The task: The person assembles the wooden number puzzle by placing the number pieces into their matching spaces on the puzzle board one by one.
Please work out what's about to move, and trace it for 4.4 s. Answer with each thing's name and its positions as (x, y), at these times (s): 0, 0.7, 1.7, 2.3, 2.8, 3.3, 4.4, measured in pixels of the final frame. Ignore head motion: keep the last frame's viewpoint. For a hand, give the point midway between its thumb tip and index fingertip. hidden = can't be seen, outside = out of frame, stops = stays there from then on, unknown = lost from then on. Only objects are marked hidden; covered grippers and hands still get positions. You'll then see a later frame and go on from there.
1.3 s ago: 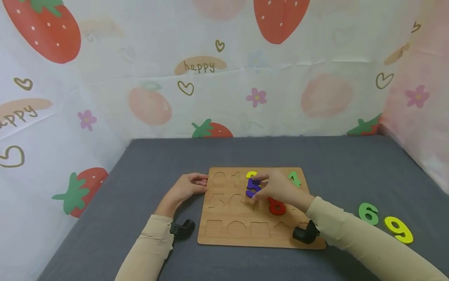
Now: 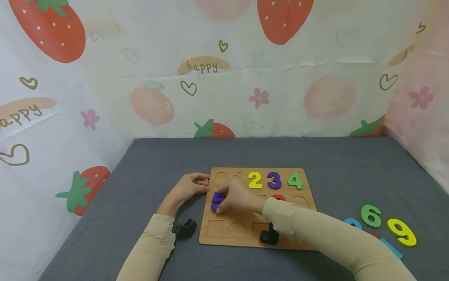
right hand: (214, 198) (214, 199) (246, 191) (279, 186) (299, 189) (322, 198) (338, 216)

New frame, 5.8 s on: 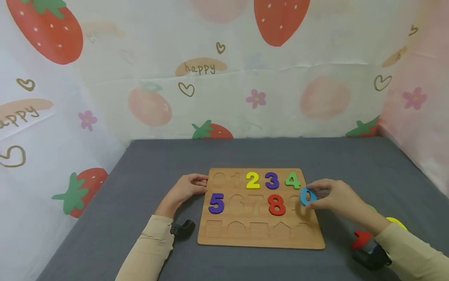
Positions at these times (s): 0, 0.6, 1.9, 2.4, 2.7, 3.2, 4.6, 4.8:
light blue number 0 piece: (308, 197) (254, 179) (218, 179) stops
right hand: (296, 193) (248, 176) (215, 176) (214, 178) (216, 174) (243, 172) (338, 209) (341, 216)

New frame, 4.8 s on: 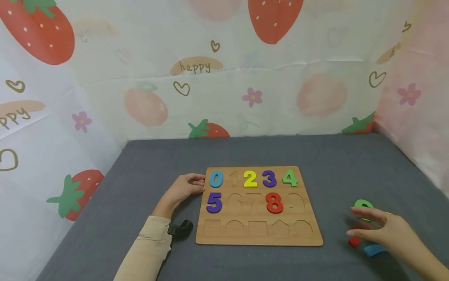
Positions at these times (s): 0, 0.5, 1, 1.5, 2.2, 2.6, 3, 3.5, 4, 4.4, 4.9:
red number 1 piece: (356, 240) (356, 240) (354, 237) (354, 236) (313, 195) (282, 182) (258, 178) (239, 178) (233, 179) stops
right hand: (338, 212) (341, 222) (336, 226) (336, 228) (300, 191) (272, 178) (251, 173) (233, 175) (226, 177) stops

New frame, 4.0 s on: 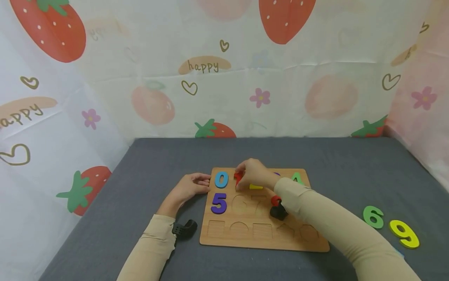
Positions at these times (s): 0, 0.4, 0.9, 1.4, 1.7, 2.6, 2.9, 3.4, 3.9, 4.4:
right hand: (232, 177) (232, 178) (233, 178) (239, 172) (266, 171) (335, 185) (350, 195) (360, 205) (358, 210) (351, 206)

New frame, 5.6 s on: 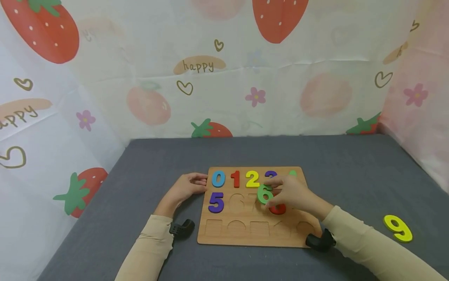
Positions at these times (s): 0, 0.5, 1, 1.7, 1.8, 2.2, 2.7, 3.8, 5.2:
green number 6 piece: (265, 194) (246, 199) (238, 201) stops
light blue number 7 piece: (385, 245) (385, 245) (385, 245) (385, 245) (385, 245) (385, 245) (385, 245) (385, 245) (367, 240)
right hand: (258, 190) (241, 195) (233, 196) (232, 199) (232, 199) (243, 191) (287, 197) (356, 224) (348, 232)

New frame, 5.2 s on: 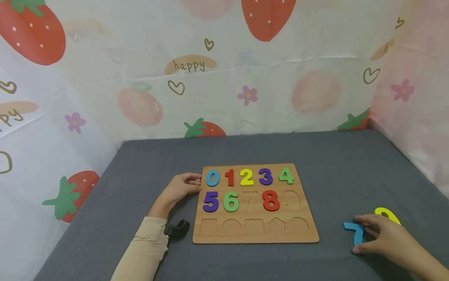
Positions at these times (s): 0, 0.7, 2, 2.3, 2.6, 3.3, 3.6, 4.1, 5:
light blue number 7 piece: (356, 233) (330, 212) (252, 197) stops
right hand: (340, 226) (317, 208) (246, 194) (244, 196) (244, 199) (247, 196) (269, 186) (312, 187) (361, 199)

